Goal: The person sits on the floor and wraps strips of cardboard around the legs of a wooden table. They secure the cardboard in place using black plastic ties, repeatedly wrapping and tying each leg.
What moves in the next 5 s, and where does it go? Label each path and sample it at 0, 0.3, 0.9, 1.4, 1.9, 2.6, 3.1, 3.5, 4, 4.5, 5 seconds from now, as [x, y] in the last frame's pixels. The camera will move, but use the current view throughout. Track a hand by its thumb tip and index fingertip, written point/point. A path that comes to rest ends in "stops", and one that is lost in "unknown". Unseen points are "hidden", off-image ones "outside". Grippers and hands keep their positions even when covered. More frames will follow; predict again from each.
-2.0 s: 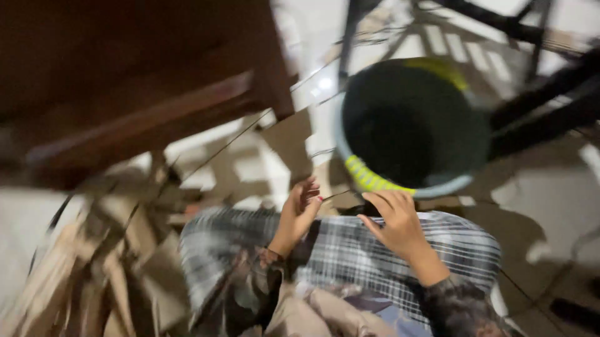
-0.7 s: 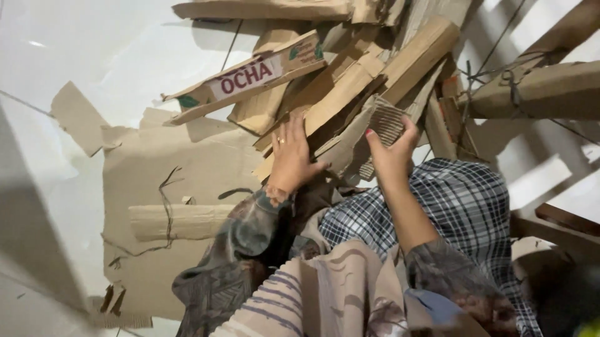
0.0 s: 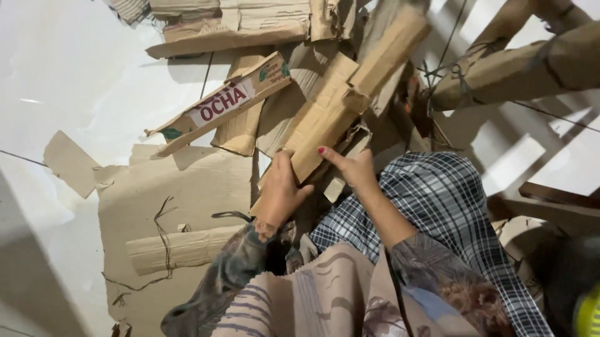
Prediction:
bundle of folded cardboard strips: [339, 108] [349, 100] [501, 145] outside outside outside outside outside outside stops
tangle of black plastic ties: hidden hidden hidden hidden hidden hidden hidden hidden hidden [570, 274] outside
left hand: [312, 190]/[294, 151] [333, 206]/[313, 165] [460, 285]/[466, 240] outside outside outside outside outside outside outside outside
right hand: [315, 150]/[336, 145] [327, 174]/[349, 147] [447, 262]/[541, 204] outside outside outside outside outside outside [564, 281]/[562, 277] outside

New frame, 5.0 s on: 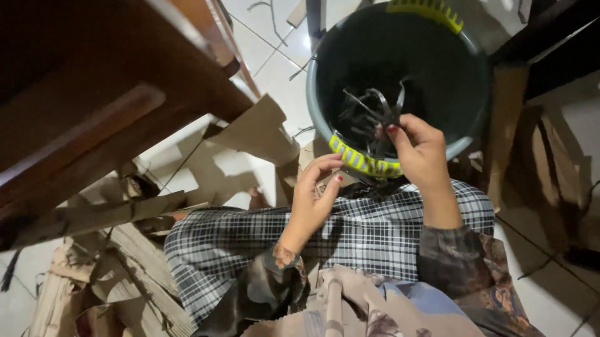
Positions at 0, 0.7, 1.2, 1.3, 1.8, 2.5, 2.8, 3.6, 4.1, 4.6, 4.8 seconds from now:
brown cardboard sheet: [258, 136] [258, 136] [258, 136] [258, 136] [258, 136] [258, 136] [264, 130] [265, 130] [262, 131] [265, 127] [266, 127]
tangle of black plastic ties: [377, 117] [320, 171] [321, 183] [322, 183] [301, 200] [279, 197] stops
black plastic tie: hidden hidden hidden hidden [301, 178] [292, 156] [303, 143] [310, 142] [322, 124] [338, 115] [337, 118]
left hand: [339, 174]/[341, 161] [310, 178]/[317, 175] [318, 177]/[315, 172] [318, 177]/[316, 172] [306, 178]/[299, 173] [255, 166]/[242, 168] [244, 132]/[208, 120] [251, 130]/[223, 124] [253, 125]/[229, 131] [259, 123]/[225, 120] [260, 124]/[224, 124]
right hand: [386, 126]/[378, 124] [341, 182]/[338, 176] [342, 187]/[339, 188] [342, 188]/[339, 187] [310, 183]/[305, 176] [320, 151]/[317, 149] [331, 138]/[332, 134] [341, 139]/[340, 134] [359, 127]/[361, 125] [373, 122]/[373, 120] [371, 123]/[370, 121]

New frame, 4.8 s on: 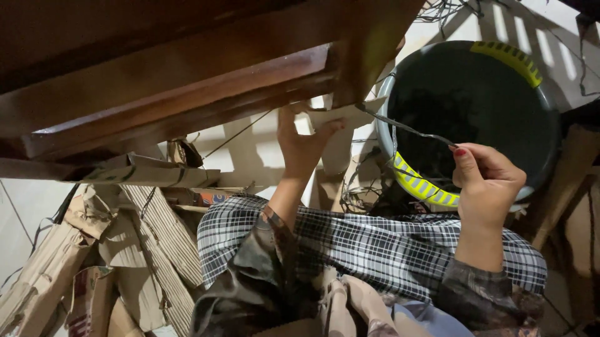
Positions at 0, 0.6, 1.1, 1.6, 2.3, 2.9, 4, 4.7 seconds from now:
black plastic tie: [420, 134] [432, 113] [374, 102] [367, 107] [354, 108] [345, 138] [339, 126] [341, 127]
left hand: [341, 122]/[309, 112] [344, 119]/[321, 112] [339, 120]/[320, 113] [327, 109]/[293, 85] [328, 127]/[323, 129] [345, 128]/[350, 131] [331, 130]/[318, 119] [342, 137]/[333, 134]
right hand: [457, 147]/[455, 145] [465, 131]/[462, 134] [385, 96]/[379, 93] [365, 88]/[356, 88] [368, 105]/[363, 97] [345, 161]/[339, 158] [357, 131]/[349, 134] [352, 133]/[349, 134]

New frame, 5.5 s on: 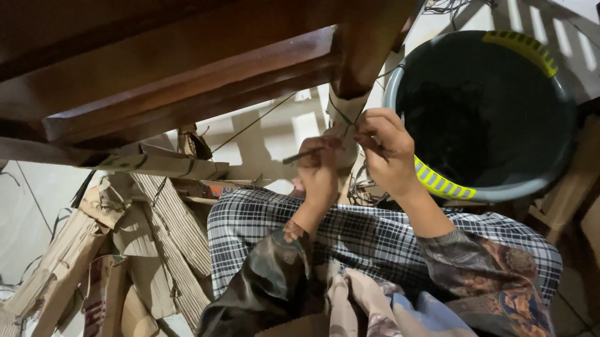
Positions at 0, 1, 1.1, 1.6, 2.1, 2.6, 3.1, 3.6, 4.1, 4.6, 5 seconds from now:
black plastic tie: [347, 124] [360, 114] [357, 114] [348, 111] [351, 102] [355, 98] [349, 94] [347, 99] [343, 102] stops
left hand: [332, 140]/[336, 147] [358, 127]/[365, 127] [354, 129]/[357, 127] [335, 124]/[331, 119] [350, 109]/[357, 114] [370, 104]/[357, 98] [369, 102]/[350, 105] [365, 108]/[364, 105] [344, 106]/[344, 109] [358, 111]/[355, 112] [343, 109]/[338, 117]
right hand: [356, 127]/[356, 135] [393, 107]/[387, 115] [393, 102]/[387, 111] [372, 85]/[376, 96] [372, 82]/[373, 98] [391, 108]/[397, 115] [377, 121]/[381, 125] [383, 102]/[375, 101] [372, 102]/[367, 104] [374, 100]/[368, 102] [372, 97]/[371, 104]

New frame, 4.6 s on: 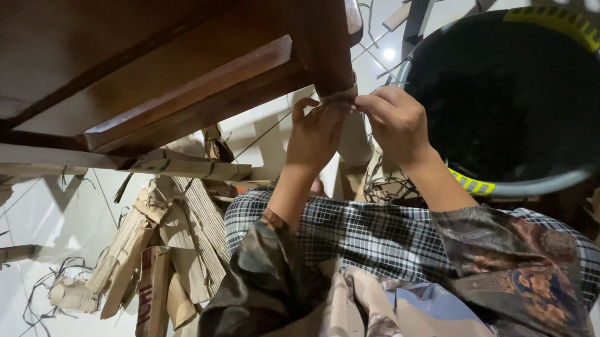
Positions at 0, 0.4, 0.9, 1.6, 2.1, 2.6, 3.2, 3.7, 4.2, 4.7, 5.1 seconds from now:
black plastic tie: hidden hidden hidden hidden hidden hidden hidden hidden [365, 160] [350, 173] [352, 160]
left hand: [347, 112]/[345, 114] [333, 112]/[332, 119] [332, 116]/[330, 124] [342, 136]/[346, 108] [352, 121]/[327, 101] [328, 113]/[315, 122] [361, 208]/[356, 197] [361, 209]/[362, 201] [362, 171]/[360, 171] [361, 173]/[360, 178] [336, 151]/[339, 153]
right hand: [362, 100]/[355, 103] [361, 98]/[359, 104] [354, 108]/[356, 100] [353, 111]/[348, 105] [353, 106]/[347, 107] [369, 95]/[370, 98] [393, 181]/[395, 173] [369, 183]/[368, 163] [365, 195]/[361, 195] [366, 187]/[356, 192] [374, 167]/[370, 162]

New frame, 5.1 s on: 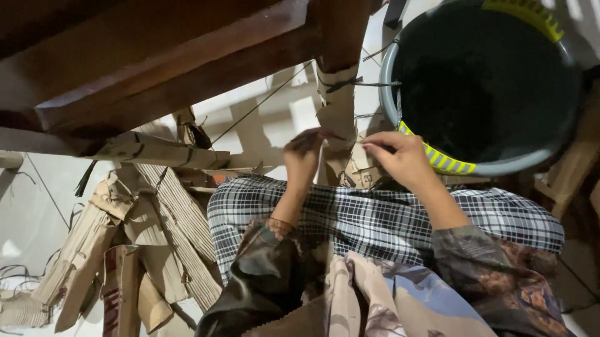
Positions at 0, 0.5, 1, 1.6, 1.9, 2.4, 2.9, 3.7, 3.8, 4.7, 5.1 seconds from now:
black plastic tie: [345, 140] [396, 109] [430, 59] [315, 88] [315, 91] [313, 103] [312, 108] [335, 117] [343, 118] [346, 120] [346, 124]
left hand: [329, 131]/[331, 133] [333, 127]/[333, 118] [333, 120]/[332, 119] [300, 100]/[281, 70] [297, 104]/[309, 96] [299, 125]/[302, 130] [289, 143]/[296, 140] [350, 135]/[350, 132] [344, 135]/[349, 122] [348, 132]/[347, 118] [349, 137]/[347, 127]
right hand: [366, 148]/[362, 142] [428, 109]/[427, 104] [449, 72]/[449, 72] [361, 61]/[355, 63] [359, 70]/[352, 72] [336, 117]/[353, 83] [318, 97]/[352, 82] [348, 135]/[352, 115] [354, 130]/[354, 122] [348, 138]/[349, 131] [352, 123]/[352, 126]

